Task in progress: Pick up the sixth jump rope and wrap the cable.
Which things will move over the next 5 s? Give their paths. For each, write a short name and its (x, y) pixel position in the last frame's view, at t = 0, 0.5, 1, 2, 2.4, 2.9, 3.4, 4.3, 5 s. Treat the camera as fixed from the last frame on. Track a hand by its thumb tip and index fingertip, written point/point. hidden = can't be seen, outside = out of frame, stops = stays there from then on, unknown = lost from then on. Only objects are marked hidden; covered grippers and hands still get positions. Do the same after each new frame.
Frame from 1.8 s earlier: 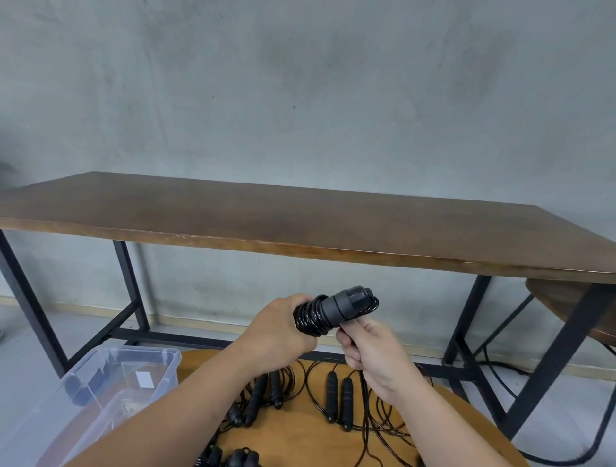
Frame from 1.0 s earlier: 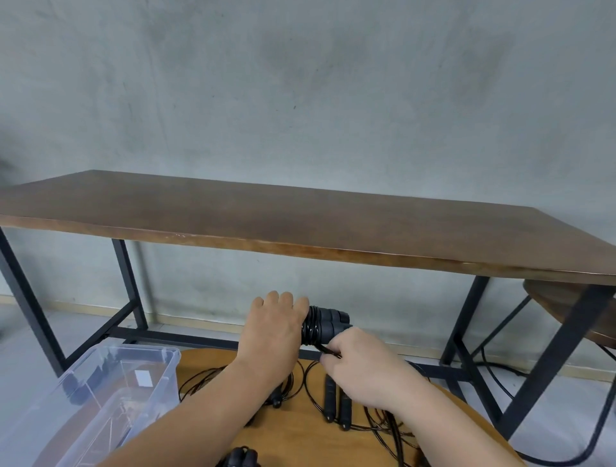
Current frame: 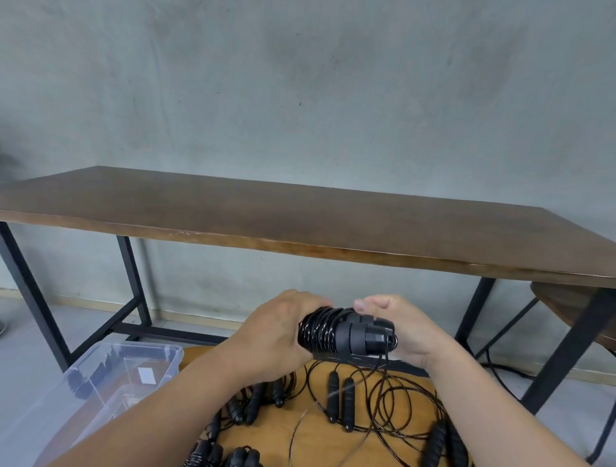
black jump rope: (337, 331) (326, 303) (326, 323) (353, 353) (351, 329) (339, 307) (323, 322) (338, 369) (333, 333)
left hand: (327, 337)/(335, 326) (305, 320)/(320, 301) (297, 321)/(309, 296) (337, 346)/(346, 342) (330, 347)/(352, 330) (318, 330)/(339, 303) (296, 322)/(308, 294) (312, 372)/(333, 367) (322, 375)/(335, 352)
right hand: (351, 305)/(348, 324) (343, 316)/(325, 329) (322, 350)/(329, 378) (361, 326)/(364, 327) (368, 304)/(364, 316) (355, 316)/(336, 320) (333, 351)/(343, 380) (355, 352)/(361, 353) (363, 326)/(354, 337)

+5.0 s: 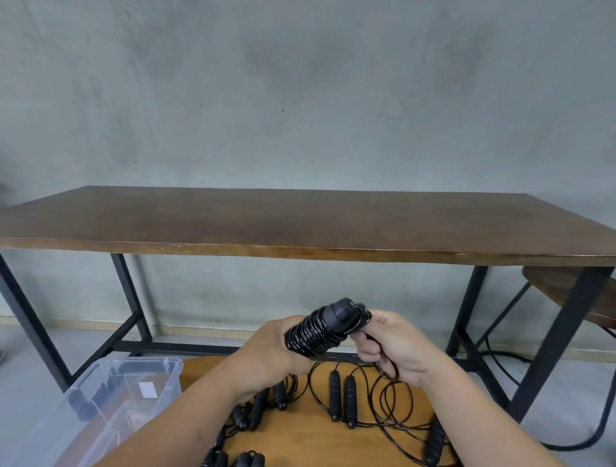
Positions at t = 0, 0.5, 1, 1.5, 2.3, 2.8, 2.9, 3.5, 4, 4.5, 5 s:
black jump rope: (321, 330) (315, 328) (315, 337) (318, 341) (308, 371) (308, 369) (308, 369) (316, 365) (330, 371) (324, 360) (317, 358)
left hand: (312, 371)/(323, 348) (307, 361)/(318, 330) (311, 359)/(310, 321) (338, 350)/(324, 308) (327, 342)/(330, 353) (321, 335)/(334, 351) (319, 334)/(335, 353) (326, 327)/(344, 344) (339, 336)/(344, 347) (333, 325)/(342, 336) (324, 327)/(333, 333)
right hand: (349, 320)/(342, 332) (344, 328)/(328, 340) (328, 314)/(321, 340) (325, 323)/(318, 350) (337, 346)/(333, 353) (346, 370)/(341, 339) (347, 366)/(346, 334) (362, 311)/(360, 303) (364, 328)/(366, 290) (366, 303)/(378, 270) (347, 309)/(350, 287)

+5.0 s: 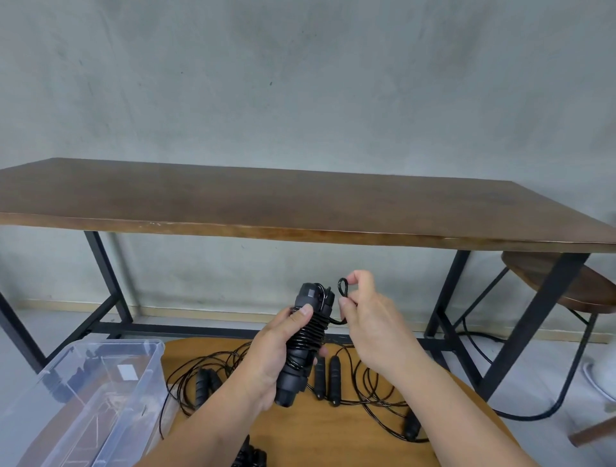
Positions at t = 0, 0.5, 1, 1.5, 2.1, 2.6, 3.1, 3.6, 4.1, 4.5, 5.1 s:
black jump rope: (306, 341) (301, 334) (304, 336) (301, 334) (306, 343) (313, 347) (305, 345) (304, 346) (304, 356) (301, 356) (308, 338)
left hand: (315, 310)/(322, 316) (312, 301)/(318, 308) (312, 307)/(323, 307) (312, 306)/(322, 300) (320, 316)/(327, 302) (332, 318)/(335, 304) (315, 316)/(327, 320) (319, 316)/(328, 319) (320, 327)/(329, 327) (319, 326)/(327, 327) (321, 312)/(330, 306)
right hand: (338, 291)/(341, 270) (337, 298)/(340, 289) (328, 303)/(333, 302) (330, 296)/(325, 290) (330, 295)/(333, 290) (335, 303)/(332, 312) (341, 301)/(329, 299) (326, 296)/(325, 294) (335, 307)/(331, 302) (328, 314)/(320, 309) (330, 296)/(343, 286)

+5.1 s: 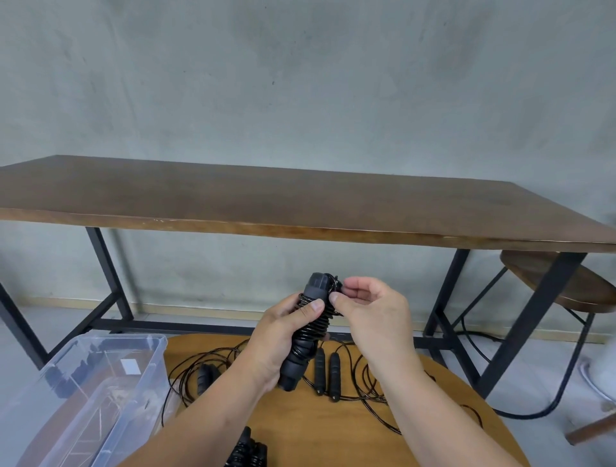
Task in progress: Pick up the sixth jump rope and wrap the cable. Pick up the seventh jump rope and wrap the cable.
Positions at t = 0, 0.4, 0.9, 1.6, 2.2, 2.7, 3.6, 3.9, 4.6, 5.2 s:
black jump rope: (310, 330) (315, 334) (311, 309) (315, 311) (318, 309) (313, 336) outside outside outside (294, 465)
left hand: (324, 305)/(332, 300) (334, 308)/(338, 299) (331, 305)/(328, 283) (333, 317)/(315, 286) (341, 325)/(321, 286) (330, 335)/(308, 305) outside/(286, 464) outside (299, 435)/(303, 446) (324, 358)/(315, 359)
right hand: (332, 290)/(344, 279) (339, 297)/(349, 281) (330, 286)/(338, 287) (339, 307)/(344, 308) (343, 312)/(342, 303) (331, 324)/(328, 331) (298, 464)/outside outside (322, 431)/(318, 441) (341, 358)/(339, 365)

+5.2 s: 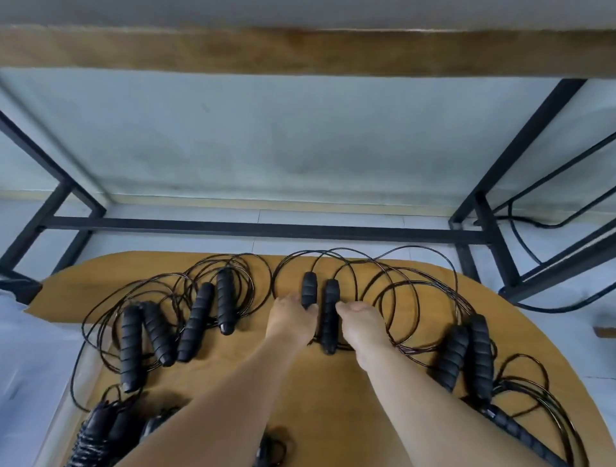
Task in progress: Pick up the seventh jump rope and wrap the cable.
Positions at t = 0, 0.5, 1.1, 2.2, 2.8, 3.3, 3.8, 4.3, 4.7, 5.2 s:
black jump rope: (321, 308) (319, 321) (290, 342) hidden hidden hidden hidden (118, 358) hidden hidden
left hand: (312, 301)/(300, 296) (312, 312)/(310, 309) (261, 320)/(280, 320) unknown
right hand: (339, 300)/(337, 310) (324, 315)/(326, 321) (303, 362)/(289, 355) unknown

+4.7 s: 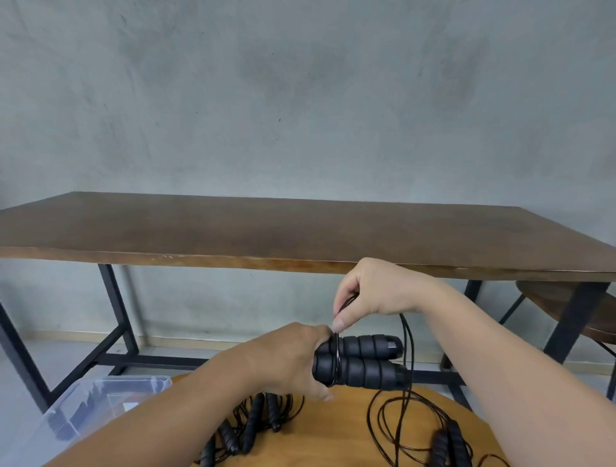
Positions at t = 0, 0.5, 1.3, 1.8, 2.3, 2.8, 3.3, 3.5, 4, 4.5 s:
black jump rope: (356, 362) (347, 307) (311, 338) (343, 353) (339, 308) (310, 309) (312, 342) (329, 354) (342, 355) (331, 302)
left hand: (335, 391)/(330, 353) (328, 347)/(324, 324) (289, 352)/(292, 323) (308, 365)/(327, 340) (308, 344)/(310, 322) (288, 327)/(288, 302) (287, 344)/(297, 323) (303, 352)/(311, 336) (304, 370)/(325, 346) (304, 327)/(308, 309)
right hand: (329, 329)/(334, 320) (327, 315)/(327, 313) (308, 357)/(314, 372) (324, 323)/(324, 323) (331, 318)/(333, 325) (311, 346)/(303, 367) (311, 344)/(315, 358) (317, 343)/(320, 344) (330, 323)/(331, 330) (332, 313)/(325, 322)

